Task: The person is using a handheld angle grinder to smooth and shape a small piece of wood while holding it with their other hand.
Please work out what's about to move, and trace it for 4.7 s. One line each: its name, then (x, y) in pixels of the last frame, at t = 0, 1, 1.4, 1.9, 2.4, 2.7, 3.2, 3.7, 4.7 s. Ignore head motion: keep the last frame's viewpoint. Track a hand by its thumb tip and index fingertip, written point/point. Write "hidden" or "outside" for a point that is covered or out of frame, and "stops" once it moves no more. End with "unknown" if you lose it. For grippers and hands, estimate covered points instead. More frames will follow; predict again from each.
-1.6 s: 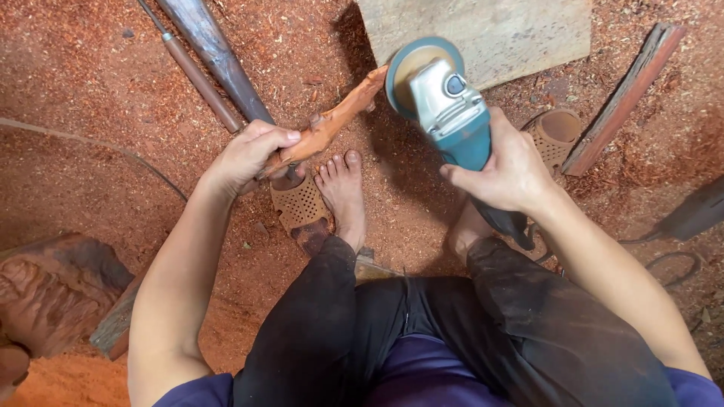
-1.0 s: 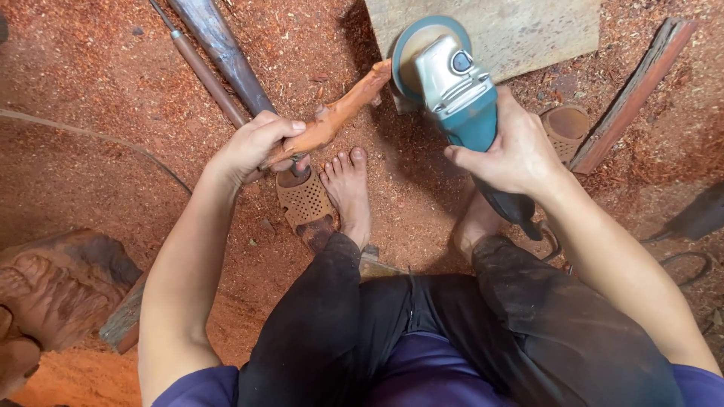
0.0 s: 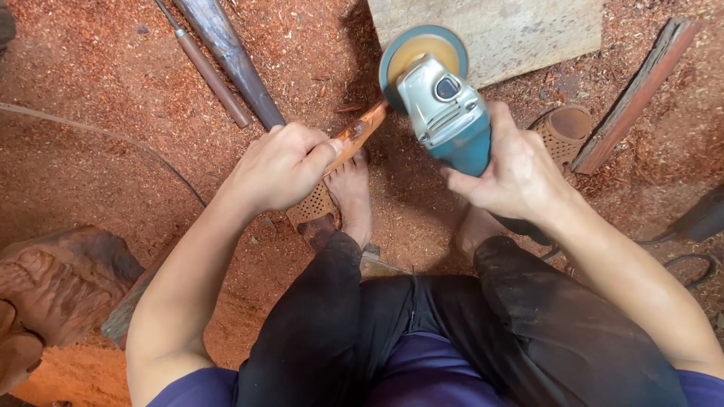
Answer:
teal angle grinder: (452, 122) (504, 110) (520, 131) (457, 129) (461, 127) (634, 115) (656, 146) (634, 145) (476, 125)
small knobby reddish wood piece: (337, 149) (362, 139) (347, 92) (341, 86) (348, 99) (411, 54) (447, 44) (403, 23) (405, 85)
left hand: (327, 145)/(314, 185) (334, 159)/(328, 175) (306, 120)/(304, 99) (302, 108)/(282, 98) (316, 121)/(320, 121) (402, 115)/(400, 100) outside (365, 91)/(354, 96) (381, 118)/(365, 120)
right hand: (450, 170)/(477, 115) (462, 162)/(510, 104) (490, 170)/(515, 124) (446, 174)/(463, 113) (444, 177)/(478, 127) (574, 150)/(613, 102) (603, 172)/(634, 131) (591, 173)/(619, 131) (454, 166)/(490, 122)

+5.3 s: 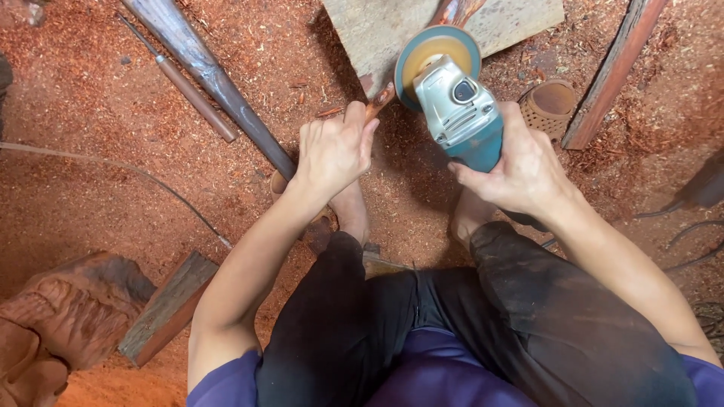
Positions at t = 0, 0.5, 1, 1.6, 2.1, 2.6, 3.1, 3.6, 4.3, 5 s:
teal angle grinder: (464, 122) (476, 121) (473, 129) (477, 123) (479, 128) (512, 103) (479, 113) (482, 125) (480, 105) (478, 101)
small knobby reddish wood piece: (390, 92) (398, 93) (396, 100) (399, 103) (400, 101) (403, 74) (387, 88) stops
left hand: (372, 124)/(357, 126) (378, 120)/(363, 121) (366, 117)/(362, 101) (369, 116)/(366, 94) (373, 128)/(368, 109) (371, 132)/(362, 134) (354, 139)/(353, 149) (364, 126)/(357, 125) (364, 128)/(361, 116) (358, 123)/(347, 114)
right hand: (460, 167)/(488, 117) (463, 170)/(493, 113) (464, 172)/(490, 123) (469, 169)/(497, 119) (470, 170)/(497, 120) (479, 142)/(531, 94) (465, 156)/(498, 97) (462, 168)/(495, 122) (457, 151)/(491, 100) (470, 145)/(507, 88)

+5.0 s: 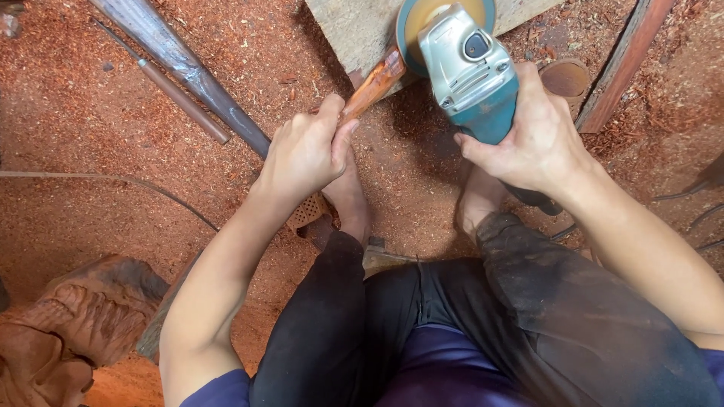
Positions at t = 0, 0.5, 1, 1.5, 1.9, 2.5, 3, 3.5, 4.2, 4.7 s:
teal angle grinder: (475, 88) (548, 87) (475, 98) (492, 83) (493, 80) (529, 85) (497, 94) (492, 97) stops
left hand: (346, 120)/(335, 111) (338, 116)/(349, 106) (365, 118)/(354, 97) (358, 111)/(341, 87) (355, 105)/(338, 75) (345, 101)/(333, 83) (334, 102)/(335, 72) (333, 97)/(336, 72) (332, 96)/(335, 77) (340, 92)/(340, 76)
right hand: (468, 137)/(507, 72) (510, 139)/(525, 83) (458, 152)/(495, 94) (485, 140)/(517, 73) (487, 137)/(524, 65) (499, 143)/(528, 66) (480, 153)/(506, 81) (480, 150)/(512, 85) (481, 144)/(525, 80) (481, 138)/(528, 77)

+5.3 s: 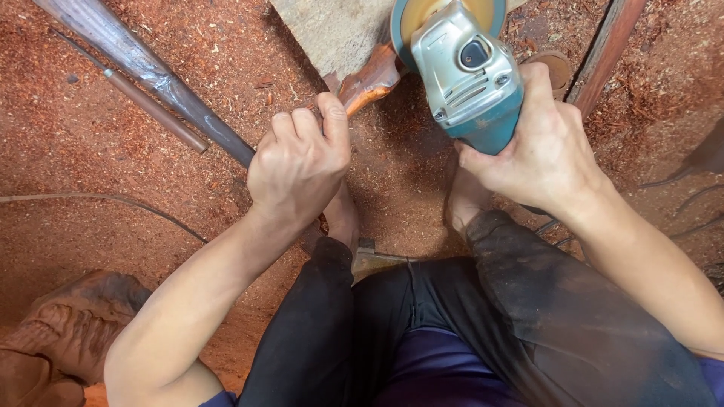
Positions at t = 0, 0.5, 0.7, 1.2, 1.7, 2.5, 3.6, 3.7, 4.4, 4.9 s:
teal angle grinder: (473, 93) (524, 81) (488, 91) (458, 101) (458, 99) (480, 114) (467, 108) (466, 108) (466, 106) (489, 95)
small knobby reddish wood piece: (366, 86) (348, 74) (344, 73) (347, 86) (351, 90) (351, 91) (358, 94) stops
left hand: (325, 103)/(315, 86) (302, 119)/(310, 60) (321, 107)/(311, 118) (324, 111)/(305, 110) (308, 110)/(299, 99) (340, 109)/(306, 112) (345, 109)/(306, 108) (346, 110)/(307, 109) (347, 114)/(306, 108) (339, 119)/(309, 113)
right hand: (472, 142)/(517, 76) (488, 135)/(530, 51) (465, 148)/(501, 81) (453, 151)/(489, 80) (458, 144)/(496, 76) (465, 171)/(496, 92) (459, 152)/(503, 92) (458, 149)/(504, 92) (465, 141)/(514, 87) (479, 150)/(529, 83)

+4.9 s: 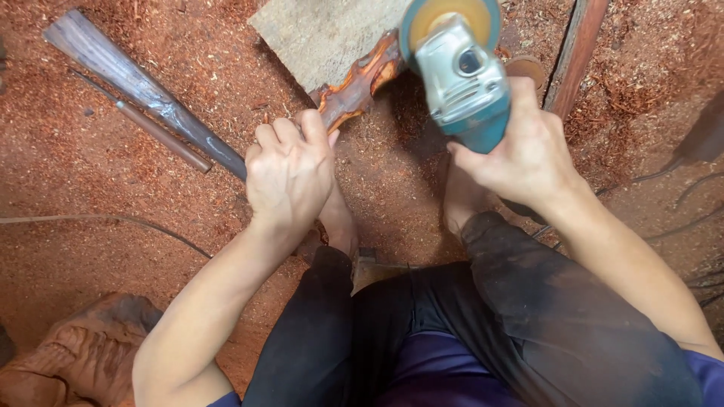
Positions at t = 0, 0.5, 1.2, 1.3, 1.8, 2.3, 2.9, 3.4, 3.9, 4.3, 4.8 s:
teal angle grinder: (466, 95) (448, 125) (445, 126) (445, 126) (465, 123) (441, 115) (442, 111) (438, 94) (441, 88) (469, 110) (438, 112)
small knobby reddish wood piece: (344, 99) (342, 108) (346, 100) (346, 100) (353, 107) (355, 107) (355, 107) (355, 106) (353, 103) (347, 115) (337, 115)
left hand: (327, 128)/(297, 124) (331, 131)/(305, 129) (316, 124)/(303, 126) (326, 124)/(304, 126) (346, 151)/(326, 146) (351, 151)/(334, 145) (353, 149)/(337, 150) (353, 151)/(336, 147) (347, 151)/(336, 147) (341, 153)/(336, 157) (326, 133)/(329, 163)
right hand: (461, 148)/(502, 81) (449, 171)/(476, 106) (449, 165)/(482, 109) (446, 171)/(475, 121) (445, 170)/(482, 121) (433, 162)/(466, 111) (433, 160)/(463, 106) (435, 143)/(470, 87) (431, 143)/(473, 89) (441, 155)/(482, 101) (419, 158)/(451, 102)

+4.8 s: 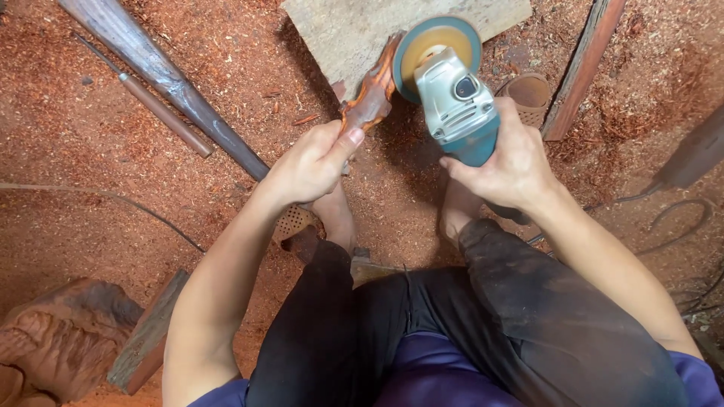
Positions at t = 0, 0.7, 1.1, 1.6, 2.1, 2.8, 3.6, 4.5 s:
teal angle grinder: (462, 118) (470, 100) (490, 98) (459, 100) (427, 105) (442, 98) (474, 96) (432, 98)
small knobby reddish wood piece: (364, 110) (349, 107) (347, 106) (341, 100) (348, 100) (354, 102) (344, 98) (339, 96)
left hand: (352, 126)/(350, 157) (334, 117)/(328, 152) (327, 120)/(328, 144) (319, 111)/(319, 147) (325, 116)/(337, 157) (333, 124)/(338, 153) (319, 117)/(330, 150) (315, 108)/(329, 151)
right hand: (439, 160)/(474, 110) (442, 149)/(475, 89) (452, 151)/(489, 90) (450, 151)/(470, 78) (433, 150)/(458, 89) (440, 147)/(470, 84) (453, 144)/(475, 85) (430, 148)/(453, 83)

